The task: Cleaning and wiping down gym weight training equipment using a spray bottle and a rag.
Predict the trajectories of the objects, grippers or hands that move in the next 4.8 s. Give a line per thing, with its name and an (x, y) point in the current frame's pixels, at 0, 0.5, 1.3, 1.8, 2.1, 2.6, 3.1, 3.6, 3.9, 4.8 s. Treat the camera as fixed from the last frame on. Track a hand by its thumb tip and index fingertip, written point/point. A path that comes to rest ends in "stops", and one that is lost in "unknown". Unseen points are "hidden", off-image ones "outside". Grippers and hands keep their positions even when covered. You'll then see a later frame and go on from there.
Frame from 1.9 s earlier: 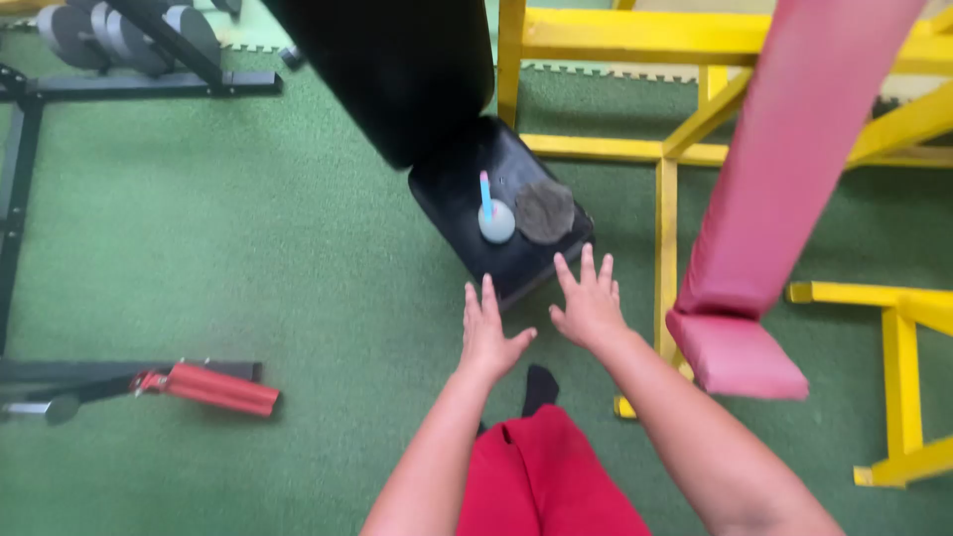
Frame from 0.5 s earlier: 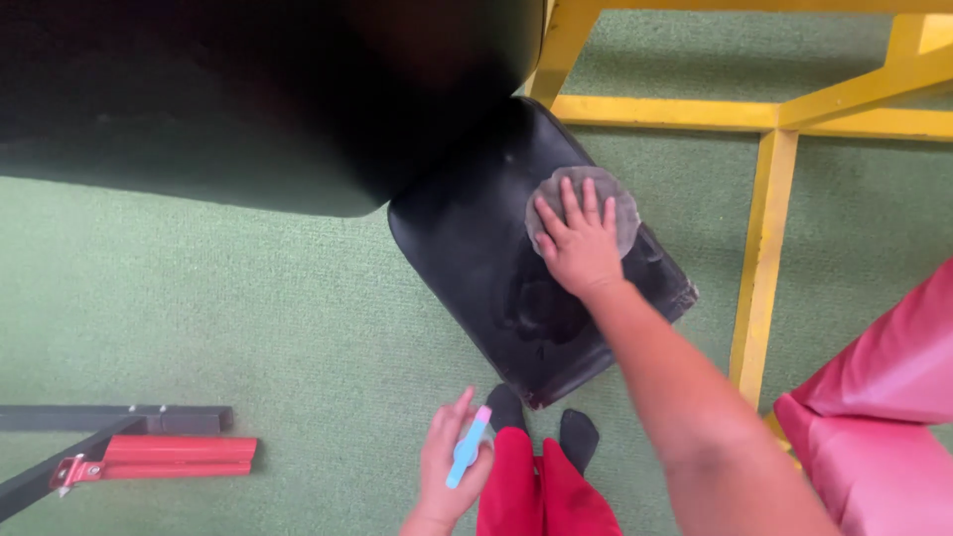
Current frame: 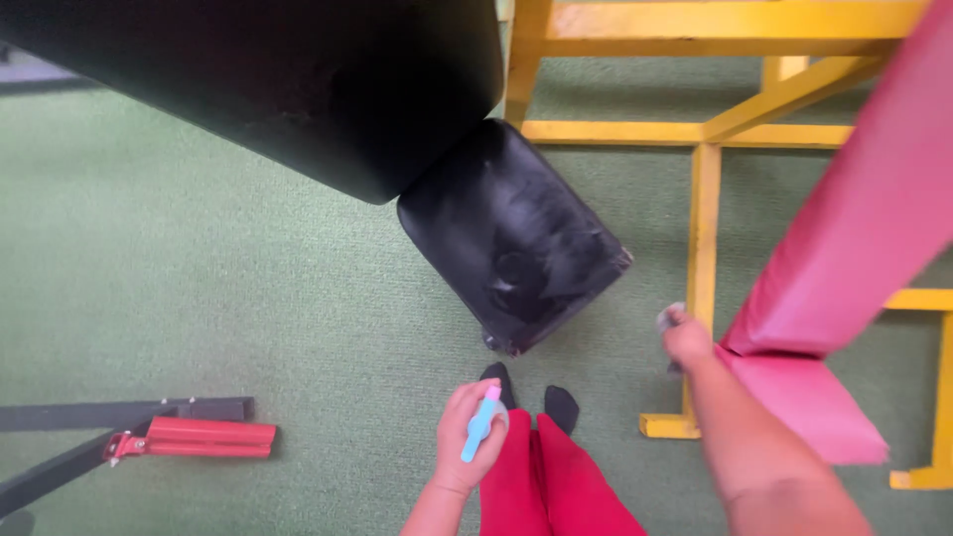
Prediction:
spray bottle with blue trigger head: (484, 426) (530, 521) (928, 255) outside outside outside outside outside outside outside
round grey rag: (673, 328) (818, 447) outside outside outside outside outside outside outside outside
left hand: (498, 418)/(494, 386) (529, 474)/(532, 422) (818, 248)/(870, 161) outside outside outside outside outside outside outside
right hand: (673, 332)/(670, 310) (825, 392)/(798, 393) outside outside outside outside outside outside outside outside

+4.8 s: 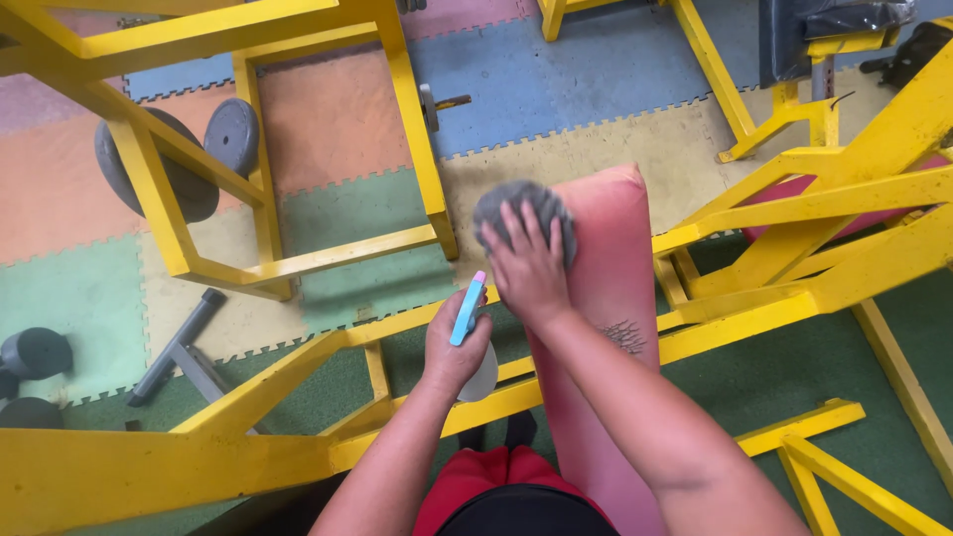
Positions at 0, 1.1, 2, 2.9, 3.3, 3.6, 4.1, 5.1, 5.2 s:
spray bottle with blue trigger head: (474, 342) (472, 382) (467, 387) (483, 415) (540, 453) (539, 456) (538, 419) (533, 408) (526, 408)
round grey rag: (524, 228) (552, 345) (559, 412) (544, 343) (642, 404) (594, 327) (592, 197) (584, 255) (564, 328)
left hand: (486, 320)/(482, 299) (491, 358)/(490, 333) (499, 365)/(495, 355) (505, 387)/(498, 368) (566, 426)/(556, 406) (564, 427)/(553, 414) (566, 389)/(553, 378) (561, 370)/(543, 367) (556, 372)/(537, 366)
right hand: (493, 258)/(487, 227) (524, 375)/(537, 335) (566, 452)/(554, 412) (534, 385)/(516, 355) (652, 438)/(636, 409) (579, 373)/(585, 331) (570, 219)/(578, 182) (563, 297)/(567, 258) (562, 372)/(548, 335)

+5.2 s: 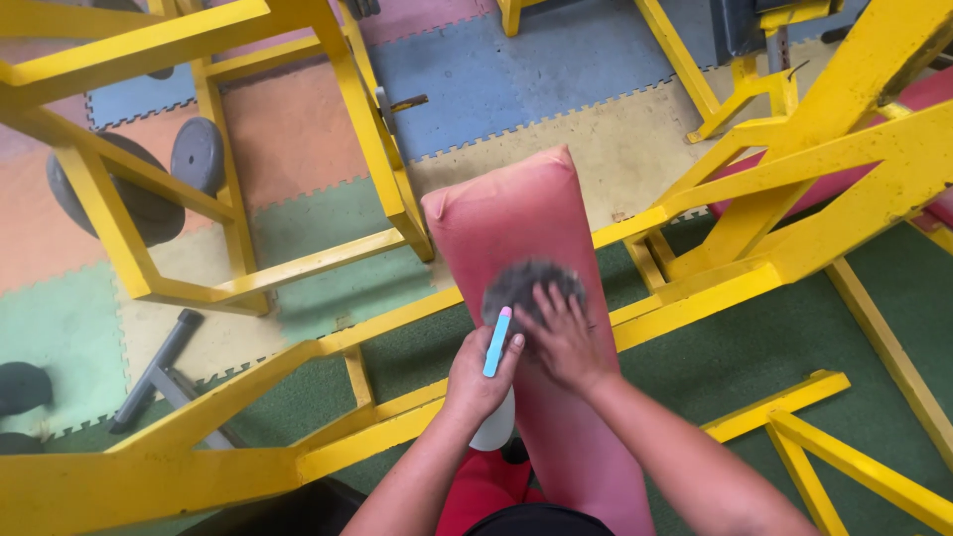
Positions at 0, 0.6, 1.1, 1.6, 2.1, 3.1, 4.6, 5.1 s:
spray bottle with blue trigger head: (494, 380) (497, 404) (497, 453) (487, 499) (515, 478) (497, 499) outside outside
round grey rag: (533, 301) (528, 239) (518, 274) (578, 436) (582, 383) (572, 434) outside outside
left hand: (520, 341)/(504, 338) (523, 362)/(507, 361) (524, 412)/(507, 410) (517, 458)/(505, 448) (560, 449)/(541, 438) (546, 489)/(538, 465) outside outside
right hand: (534, 345)/(517, 309) (523, 281)/(510, 246) (511, 314)/(497, 277) (598, 475)/(573, 448) (561, 413)/(586, 377) (553, 461)/(579, 434) outside outside

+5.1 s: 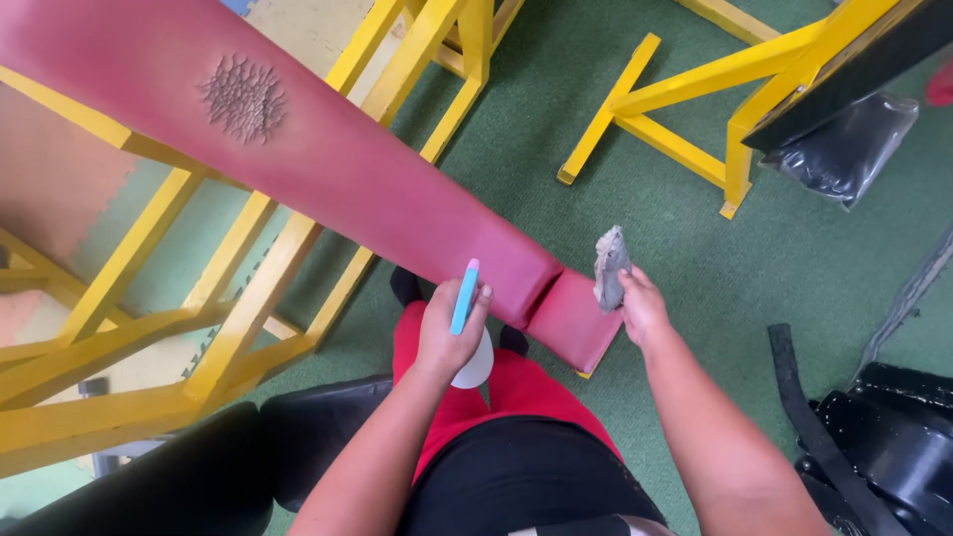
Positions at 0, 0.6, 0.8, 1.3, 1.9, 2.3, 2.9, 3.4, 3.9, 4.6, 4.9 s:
spray bottle with blue trigger head: (469, 328) (457, 339) (469, 335) (550, 326) (622, 391) (615, 377) (586, 402) (589, 393) (578, 393) (634, 423) (682, 397)
round grey rag: (610, 268) (618, 285) (623, 293) (656, 261) (641, 261) (588, 253) (593, 289) (562, 307) (544, 284) (642, 274) (715, 230)
left hand: (487, 292)/(479, 288) (481, 302)/(473, 293) (498, 302)/(488, 297) (581, 301)/(562, 295) (622, 353)/(610, 361) (606, 339)/(602, 351) (586, 377)/(577, 376) (581, 363)/(578, 364) (572, 364)/(568, 367) (632, 391)/(624, 393) (690, 360)/(678, 362)
right hand: (621, 272)/(612, 259) (633, 288)/(625, 276) (639, 296)/(630, 286) (672, 260)/(662, 250) (652, 261)/(637, 252) (609, 262)/(598, 250) (610, 307)/(590, 299) (576, 320)/(556, 314) (553, 284)/(545, 283) (658, 261)/(651, 258) (740, 226)/(722, 222)

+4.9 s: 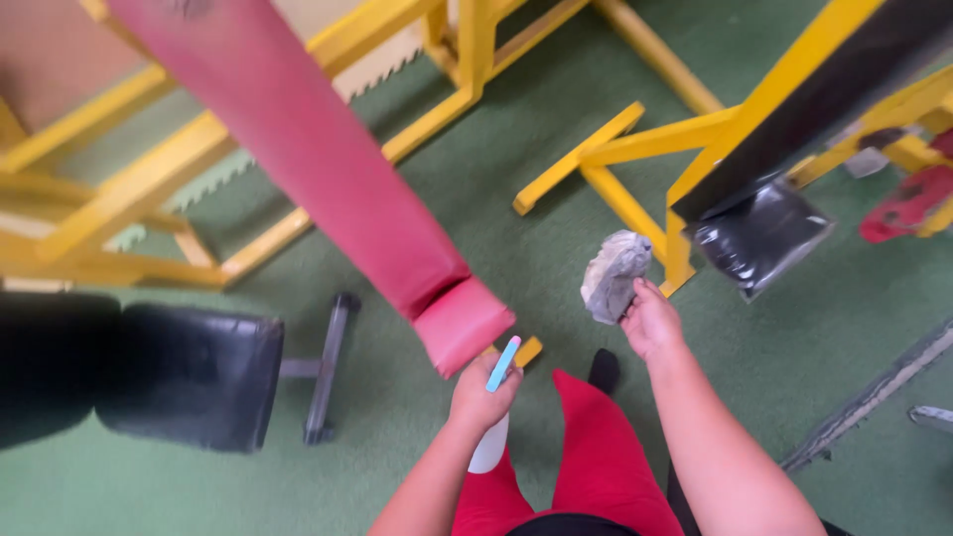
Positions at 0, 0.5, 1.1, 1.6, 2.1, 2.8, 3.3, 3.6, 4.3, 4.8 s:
spray bottle with blue trigger head: (494, 405) (694, 275) (864, 182) (879, 154) (867, 140) (849, 138) (863, 148) (907, 180) (912, 231) outside
round grey rag: (616, 275) outside outside outside (898, 88) (930, 59) (882, 73) outside outside (937, 81)
left hand: (518, 371)/(510, 371) (736, 232)/(713, 230) (927, 130)/(888, 128) (934, 98)/(908, 83) (944, 82)/(901, 87) (909, 90)/(883, 85) (913, 87)/(879, 94) (951, 113)/(918, 118) (937, 170)/(907, 176) outside/(952, 152)
right hand: (638, 279)/(627, 271) outside (914, 39)/outside (952, 1)/outside (859, 137)/(844, 102) (901, 87)/(892, 36) (868, 114)/(848, 75) outside outside (931, 104)/(929, 99)

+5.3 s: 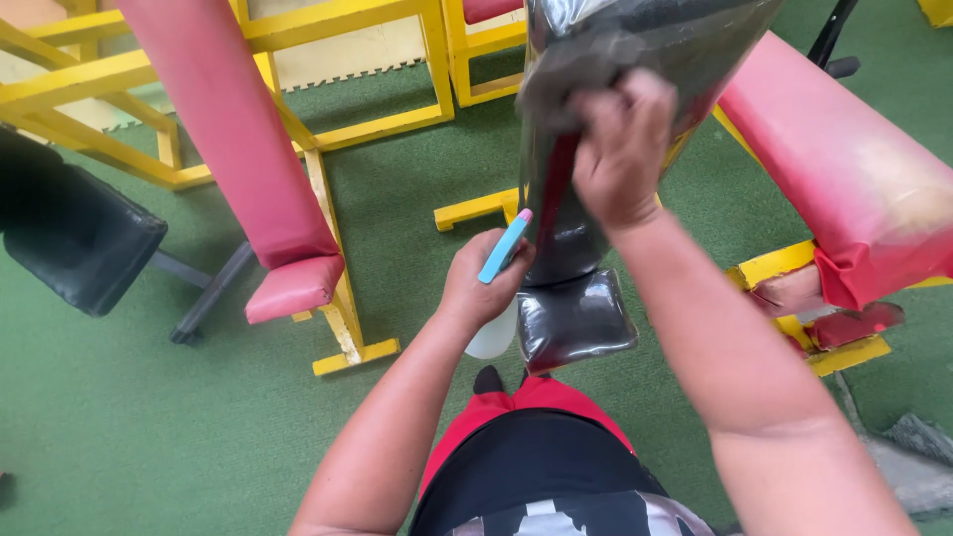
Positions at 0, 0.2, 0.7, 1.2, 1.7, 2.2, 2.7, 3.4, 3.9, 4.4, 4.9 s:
spray bottle with blue trigger head: (496, 289) (490, 290) (539, 278) (609, 240) (669, 159) (630, 161) (591, 166) (579, 171) (569, 177) (592, 215) (629, 215)
round grey rag: (581, 79) (562, 228) (617, 107) (645, 32) outside outside outside outside (640, 35) (670, 67) outside
left hand: (531, 251)/(522, 251) (526, 256)/(518, 254) (577, 241)/(564, 237) (642, 190)/(627, 182) (718, 80)/(685, 102) (644, 102)/(639, 94) (605, 127)/(617, 94) (594, 145)/(602, 100) (575, 146)/(590, 114) (600, 185)/(611, 154) (636, 180)/(642, 154)
right hand: (595, 126)/(578, 99) (572, 244)/(555, 232) (646, 144)/(630, 114) (669, 84)/(637, 48) outside (722, 19)/outside outside (584, 13)/outside (614, 107)/(605, 37) (692, 117)/(658, 87) outside

